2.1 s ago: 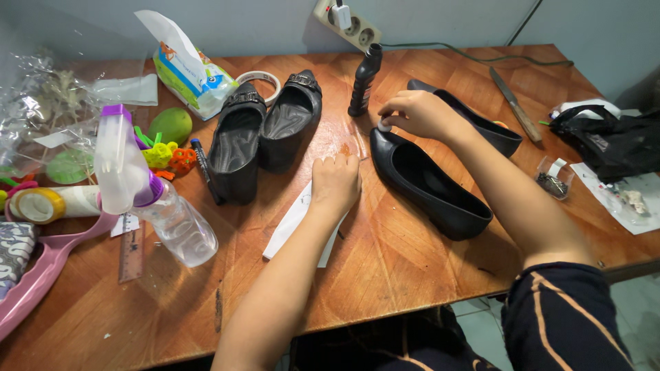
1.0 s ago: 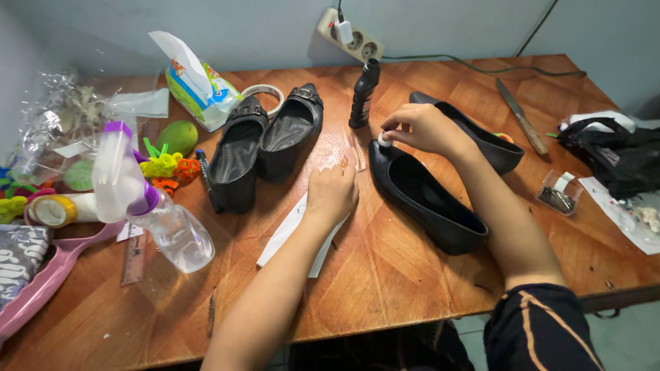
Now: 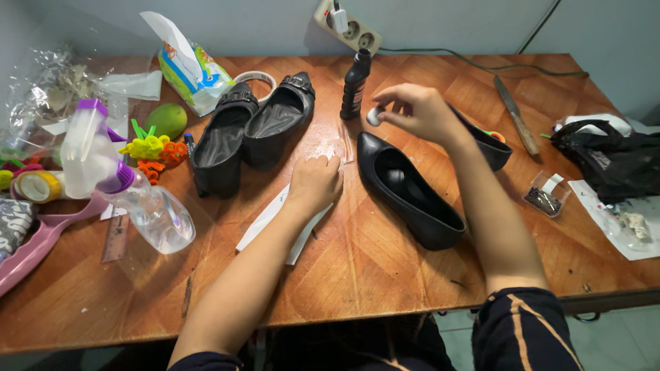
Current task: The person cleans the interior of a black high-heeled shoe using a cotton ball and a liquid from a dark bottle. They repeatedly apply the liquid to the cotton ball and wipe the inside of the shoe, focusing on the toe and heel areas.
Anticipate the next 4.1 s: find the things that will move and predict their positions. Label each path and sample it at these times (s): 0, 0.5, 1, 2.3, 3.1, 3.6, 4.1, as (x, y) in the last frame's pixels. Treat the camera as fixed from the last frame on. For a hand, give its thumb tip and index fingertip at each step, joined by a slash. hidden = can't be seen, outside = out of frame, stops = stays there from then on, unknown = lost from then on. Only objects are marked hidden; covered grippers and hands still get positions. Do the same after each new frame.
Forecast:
white cotton ball applicator: (374, 116) (364, 131) (364, 134) (356, 131) stops
right hand: (380, 116)/(376, 100) (369, 129)/(366, 118) (366, 135)/(361, 125) (356, 134)/(353, 125) (346, 144)/(345, 135) (354, 130)/(353, 120) (350, 128)/(351, 120)

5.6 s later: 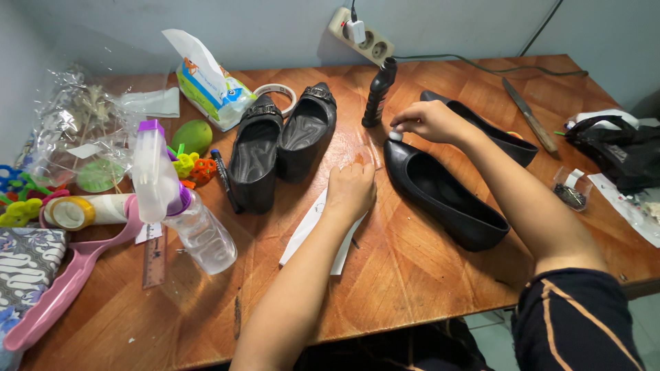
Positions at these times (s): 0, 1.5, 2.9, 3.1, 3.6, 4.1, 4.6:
white cotton ball applicator: (395, 135) (415, 141) (430, 140) (425, 145) (447, 153) (438, 144) (438, 151)
left hand: (370, 180)/(367, 178) (373, 179)/(369, 165) (376, 180)/(368, 178) stops
right hand: (400, 130)/(394, 124) (420, 136)/(415, 126) (437, 137)/(431, 129) (434, 140)/(425, 133) (455, 146)/(442, 141) (449, 142)/(437, 135) (450, 148)/(437, 144)

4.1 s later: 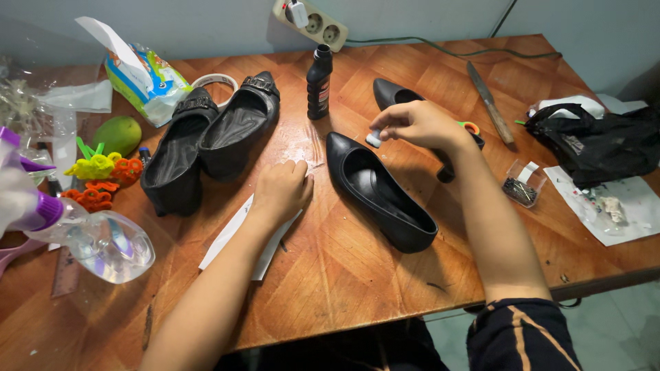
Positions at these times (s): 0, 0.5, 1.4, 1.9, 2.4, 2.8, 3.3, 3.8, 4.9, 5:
white cotton ball applicator: (374, 139) (376, 146) (373, 144) (389, 157) (375, 150) (378, 153) (365, 136) (345, 145) (348, 140) (350, 136)
right hand: (385, 137)/(375, 129) (389, 143)/(376, 139) (377, 145)/(376, 135) (389, 154)/(391, 144) (374, 149)/(380, 142) (376, 154)/(386, 146) (370, 139)/(371, 127) (348, 149)/(347, 138) (350, 143)/(346, 132) (353, 140)/(349, 128)

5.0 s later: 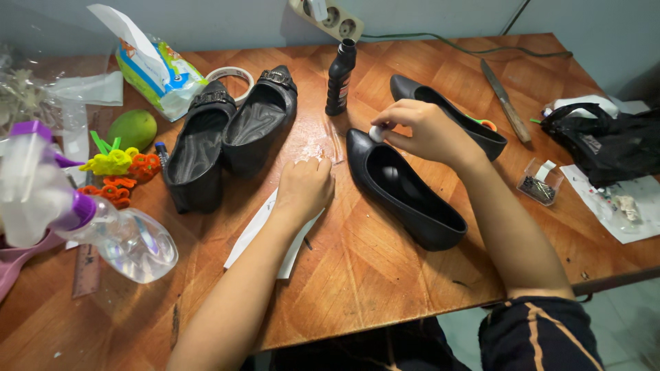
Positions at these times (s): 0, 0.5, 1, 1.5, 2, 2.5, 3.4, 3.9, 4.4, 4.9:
white cotton ball applicator: (377, 133) (387, 129) (390, 113) (387, 118) (385, 126) (375, 137) (369, 144) (355, 124) (369, 145) (352, 133)
left hand: (330, 177)/(324, 175) (318, 143)/(305, 146) (312, 91)/(302, 95) (291, 103)/(281, 101) (284, 110)/(270, 111) (286, 111)/(274, 115) (289, 111)/(277, 117) stops
right hand: (381, 137)/(377, 125) (394, 130)/(392, 115) (397, 118)/(398, 101) (395, 120)/(394, 107) (391, 125)/(389, 112) (382, 136)/(371, 126) (371, 142)/(364, 135) (354, 125)/(351, 117) (372, 146)/(362, 137) (351, 134)/(345, 127)

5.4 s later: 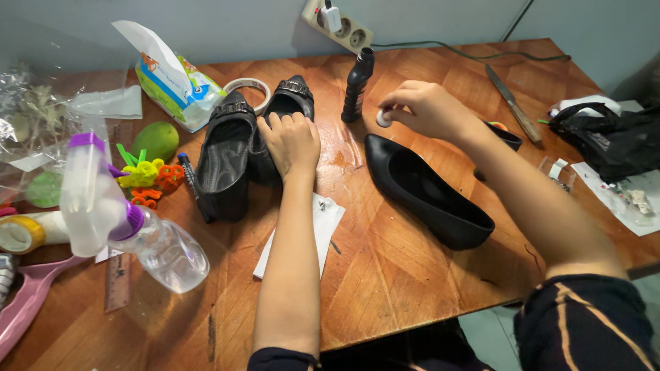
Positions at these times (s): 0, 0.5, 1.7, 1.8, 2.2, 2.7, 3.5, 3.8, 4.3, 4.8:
black high-heeled shoe: (427, 193) (427, 193) (410, 181) (409, 180) (395, 162) (378, 166) stops
white cotton ball applicator: (384, 117) (410, 129) (463, 103) (462, 102) (455, 108) (432, 125) (391, 217) (390, 217) (401, 196) (395, 207)
left hand: (308, 118)/(298, 124) (308, 118)/(298, 123) (488, 231)/(472, 223) (484, 228)/(475, 222) (427, 220)/(423, 217) (367, 204)/(361, 200) (304, 138)/(292, 120) (302, 140)/(292, 126) stops
right hand: (389, 115)/(385, 107) (420, 128)/(418, 114) (470, 103)/(470, 92) (469, 103)/(469, 92) (463, 107)/(463, 95) (439, 125)/(440, 113) (393, 223)/(401, 221) (390, 223)/(397, 219) (402, 204)/(412, 195) (399, 213)/(405, 206)

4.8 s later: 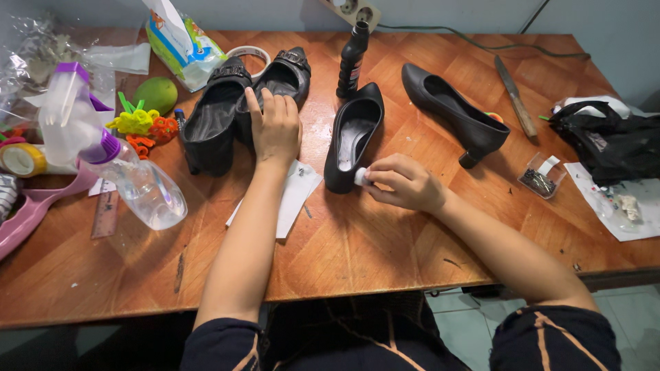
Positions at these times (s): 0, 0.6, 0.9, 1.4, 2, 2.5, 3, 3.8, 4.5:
black high-heeled shoe: (354, 138) (363, 129) (362, 130) (347, 128) (329, 124) stops
white cotton ball applicator: (362, 177) (384, 154) (382, 158) (382, 153) (361, 149) (336, 138) (340, 131) (329, 136) (386, 89)
left hand: (294, 112)/(283, 96) (365, 162)/(351, 158) (358, 168)/(348, 165) (335, 144)/(328, 149) (305, 128)/(306, 128) stops
right hand: (366, 185)/(370, 176) (387, 161)/(391, 148) (386, 164)/(392, 151) (386, 158)/(392, 146) (365, 155)/(371, 139) (342, 141)/(344, 125) (345, 135)/(348, 121) (335, 137)/(333, 123) (403, 84)/(390, 90)

